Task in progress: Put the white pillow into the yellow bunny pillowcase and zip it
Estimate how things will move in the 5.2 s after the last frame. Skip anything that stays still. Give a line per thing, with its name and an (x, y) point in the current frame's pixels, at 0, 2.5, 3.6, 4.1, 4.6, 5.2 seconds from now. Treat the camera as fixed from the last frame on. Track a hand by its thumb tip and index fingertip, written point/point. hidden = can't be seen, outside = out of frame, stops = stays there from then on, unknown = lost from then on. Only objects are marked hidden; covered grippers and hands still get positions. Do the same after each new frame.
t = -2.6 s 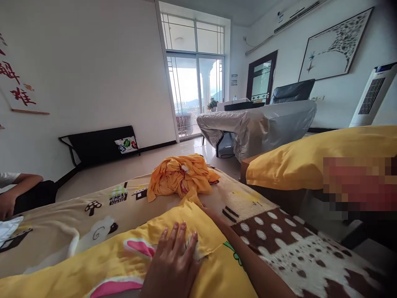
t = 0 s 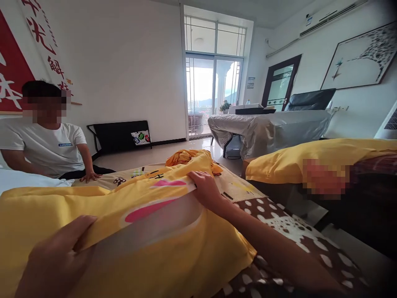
yellow bunny pillowcase: (143, 236) (157, 215) (161, 212) (161, 211) stops
white pillow: (152, 232) (141, 228) (140, 227) (142, 227) (144, 227) (193, 200)
left hand: (89, 234)/(92, 222) (197, 208)/(199, 207) (200, 206)/(209, 193) unknown
right hand: (194, 186)/(186, 179) (200, 189)/(193, 184) (199, 189)/(192, 184) (203, 187)/(196, 183) stops

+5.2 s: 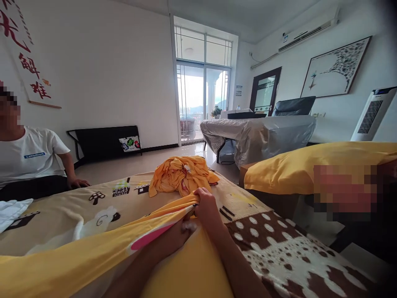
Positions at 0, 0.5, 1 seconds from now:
left hand: (193, 225)/(196, 218) (185, 219)/(187, 215) unknown
right hand: (200, 206)/(192, 198) (196, 206)/(185, 198) (195, 207)/(191, 208)

